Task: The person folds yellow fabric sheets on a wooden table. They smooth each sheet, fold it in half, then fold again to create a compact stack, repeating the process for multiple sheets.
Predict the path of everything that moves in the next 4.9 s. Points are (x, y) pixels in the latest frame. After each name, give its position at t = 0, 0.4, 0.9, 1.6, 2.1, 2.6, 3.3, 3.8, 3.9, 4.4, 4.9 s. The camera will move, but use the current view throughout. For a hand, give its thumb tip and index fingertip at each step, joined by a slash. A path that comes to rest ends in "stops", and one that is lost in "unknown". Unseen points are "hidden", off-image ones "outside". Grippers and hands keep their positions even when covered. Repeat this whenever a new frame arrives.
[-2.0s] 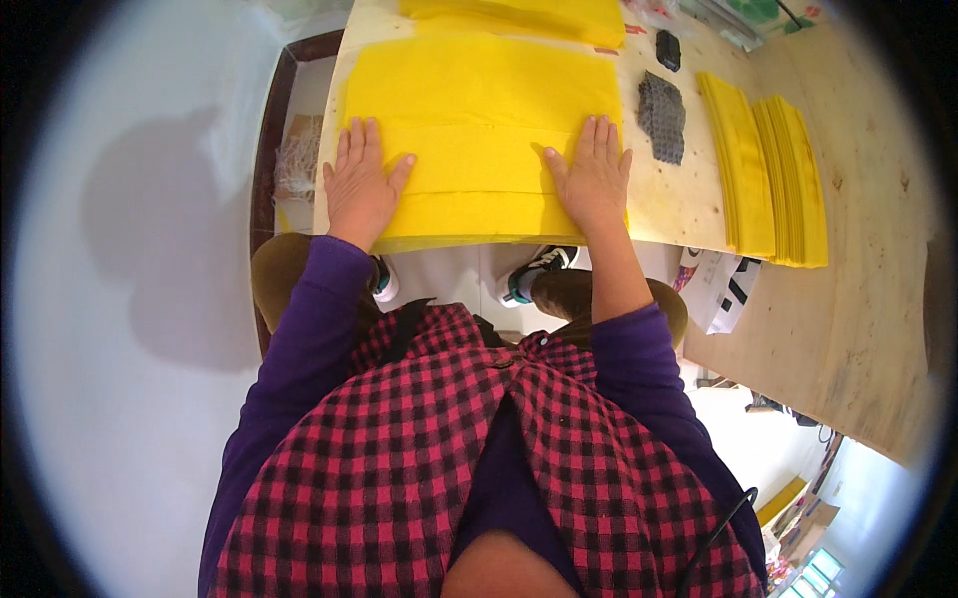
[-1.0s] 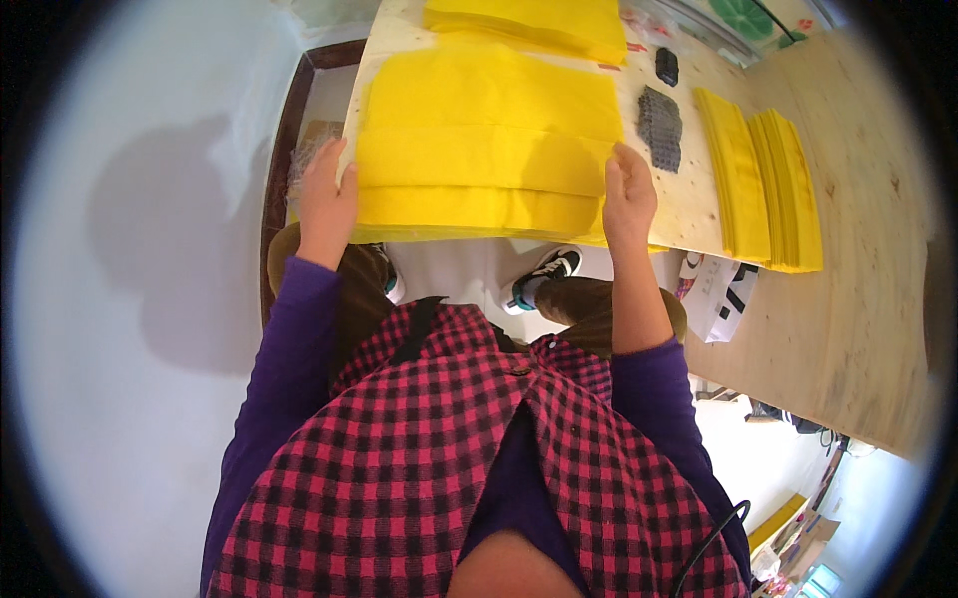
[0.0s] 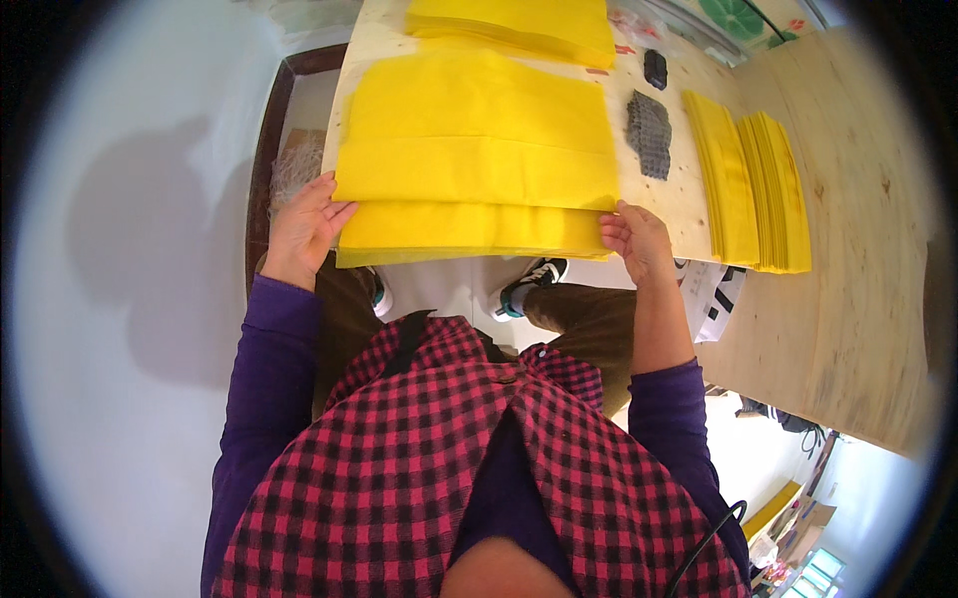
folded bundle of yellow fabric sheets: (479, 132) (478, 135) (479, 133) (478, 134) (480, 139) (484, 138) (488, 130) (486, 145) stops
left hand: (328, 179)/(334, 171) (331, 175)/(337, 165) (343, 173)/(342, 156) (338, 163)/(335, 153) (363, 98)/(356, 95) (370, 101)/(371, 97) (359, 97)/(367, 91) (353, 119)/(363, 106) (351, 120)/(362, 109) (357, 126)/(366, 109) (356, 110)/(365, 97)
right hand: (621, 201)/(614, 207) (620, 189)/(626, 179) (609, 220)/(583, 221) (617, 187)/(608, 189) (607, 120)/(601, 125) (601, 122)/(601, 120) (608, 117)/(608, 111) (608, 137)/(604, 129) (608, 138)/(603, 131) (611, 151)/(611, 142) (615, 149)/(614, 143)

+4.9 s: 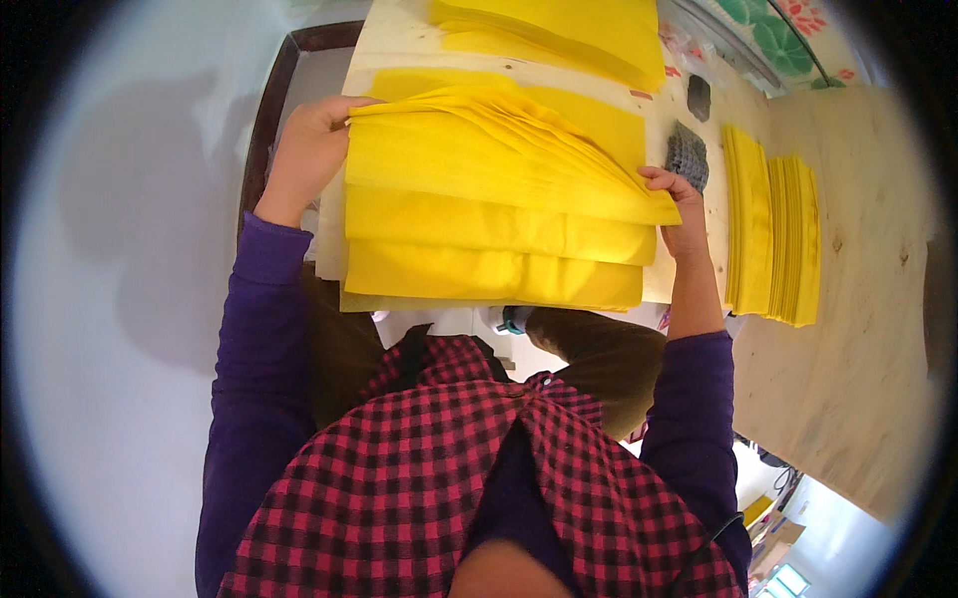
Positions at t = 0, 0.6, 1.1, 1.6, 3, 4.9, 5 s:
folded bundle of yellow fabric sheets: (506, 173) (507, 190) (505, 189) (498, 191) (498, 200) (552, 198) (558, 199)
left hand: (366, 121)/(378, 105) (372, 147)/(374, 145) (371, 161)/(370, 161) (369, 160)/(372, 159) (490, 186)/(480, 139) (486, 200)/(488, 148) (486, 200)/(488, 149)
right hand: (649, 189)/(650, 183) (650, 190)/(653, 188) (663, 194)/(665, 192) (530, 134)/(536, 104) (516, 192)/(534, 145) (470, 172)/(505, 129) (467, 165)/(504, 124)

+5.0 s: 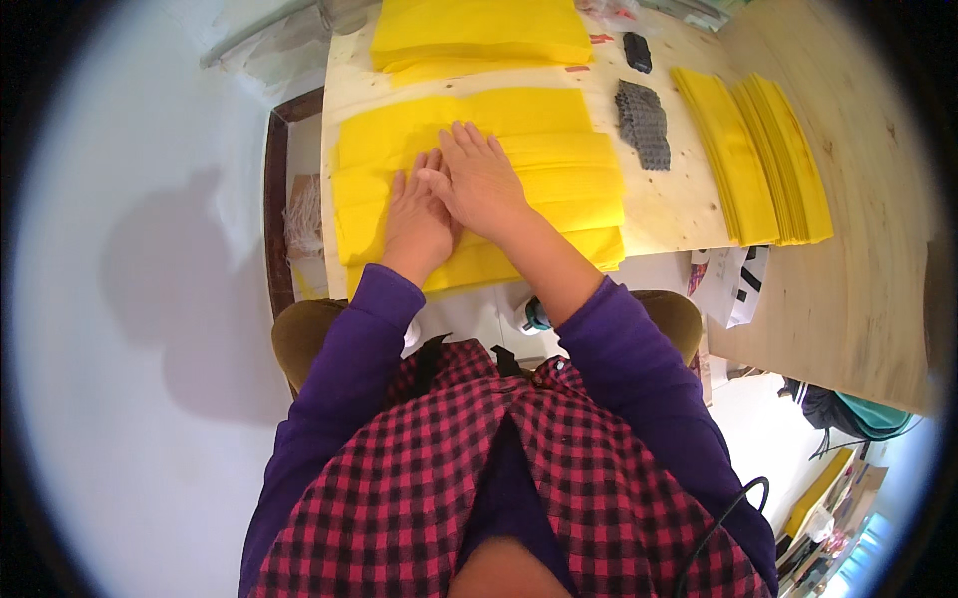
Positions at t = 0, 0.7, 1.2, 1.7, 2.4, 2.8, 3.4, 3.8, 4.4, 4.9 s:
folded bundle of yellow fabric sheets: (521, 182) (481, 193) (482, 189) (482, 194) (481, 194) (468, 196) (481, 191) (472, 195) (483, 185) (488, 194)
left hand: (460, 202)/(448, 158) (471, 198)/(459, 155) (464, 202)/(457, 157) (418, 192)/(384, 158) (485, 181)/(458, 144) (390, 188)/(357, 162) (480, 170)/(452, 133) (431, 185)/(398, 152) (361, 219)/(331, 186) (451, 280)/(471, 266)

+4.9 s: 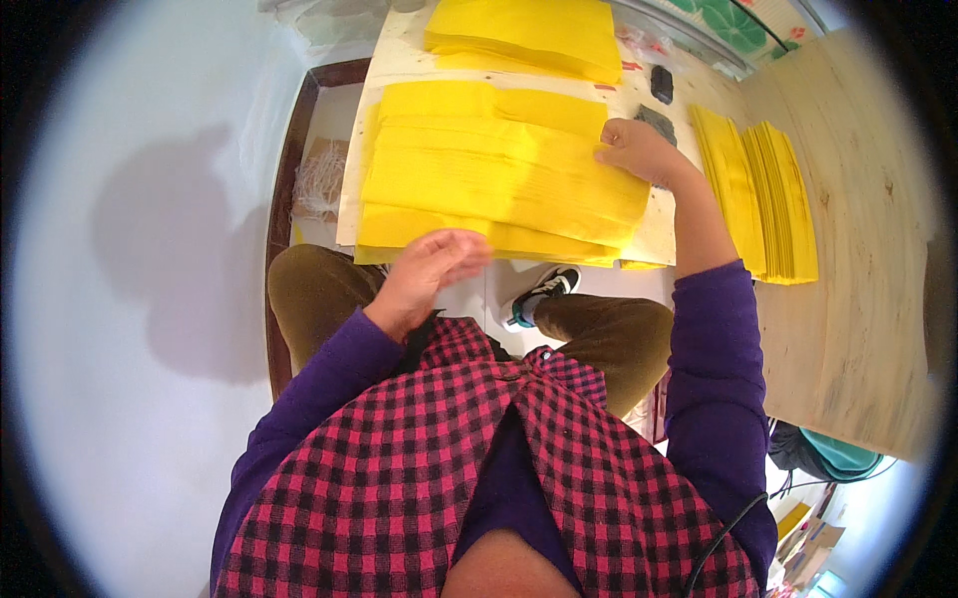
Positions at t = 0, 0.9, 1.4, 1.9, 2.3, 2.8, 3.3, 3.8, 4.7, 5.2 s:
folded bundle of yellow fabric sheets: (506, 176) (660, 237) (742, 192) (719, 197) (724, 199) (732, 201) (731, 201) (733, 200) (730, 183) (730, 183)
stack of flat yellow fabric sheets: (516, 242) (516, 242) (516, 242) (516, 242) (516, 242) (516, 242) (516, 242) (516, 242) (516, 242) (505, 172)
left hand: (462, 239)/(480, 234) (613, 174)/(614, 161) (730, 126)/(729, 123) (706, 128)/(706, 126) (705, 122)/(703, 119) (720, 132)/(697, 112) (718, 131)/(697, 111) (727, 158)/(709, 148) (641, 229)/(647, 223) (390, 203)/(396, 195)
right hand: (600, 157)/(610, 147) (724, 307)/(730, 297) (774, 259)/(778, 256) (756, 251)/(761, 248) (771, 257)/(772, 255) (771, 272)/(770, 272) (770, 279)/(769, 281) (762, 278)/(758, 282) (722, 249)/(723, 236) (609, 207)/(604, 198)

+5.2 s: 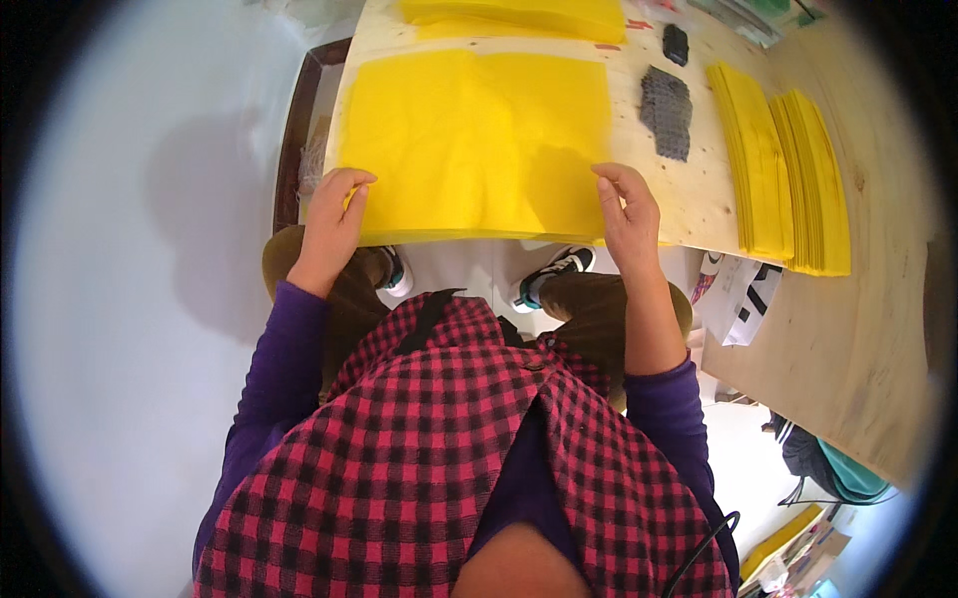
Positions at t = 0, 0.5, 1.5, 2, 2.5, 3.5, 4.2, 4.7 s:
left hand: (362, 188)/(368, 179) (372, 125)/(375, 116) (360, 107)/(373, 91) (363, 123)/(372, 111) (364, 146)/(373, 132) (369, 151)/(378, 139) (357, 156)/(365, 143) (365, 181)/(370, 160)
right hand: (603, 181)/(599, 171) (583, 109)/(584, 101) (559, 118)/(565, 107) (595, 122)/(598, 111) (598, 138)/(599, 126) (585, 159)/(590, 142) (585, 161)/(589, 146) (566, 186)/(568, 164)

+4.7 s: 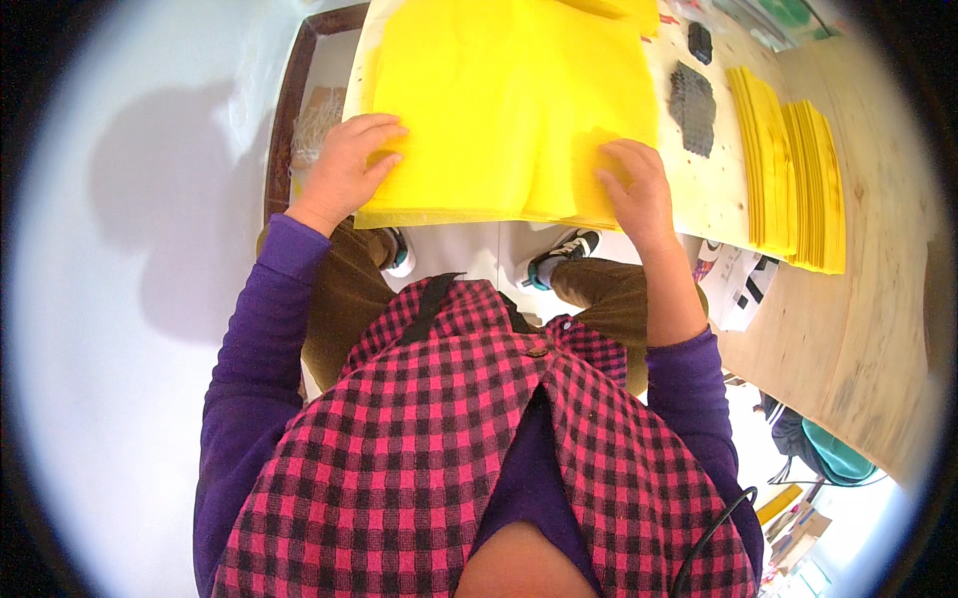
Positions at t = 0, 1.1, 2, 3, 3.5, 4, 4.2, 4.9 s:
stack of flat yellow fabric sheets: (506, 114) (513, 110) (528, 105) stops
left hand: (390, 154)/(397, 131) (387, 150)/(390, 138) (533, 121)/(555, 99) (601, 184)/(616, 143) (601, 176)/(617, 140) stops
right hand: (604, 173)/(607, 152) (663, 175)/(661, 169) (668, 185)/(663, 181) (683, 116)/(685, 118) (695, 147)/(692, 143) (639, 174)/(639, 167) (640, 172)/(639, 168) (651, 140)/(647, 142)

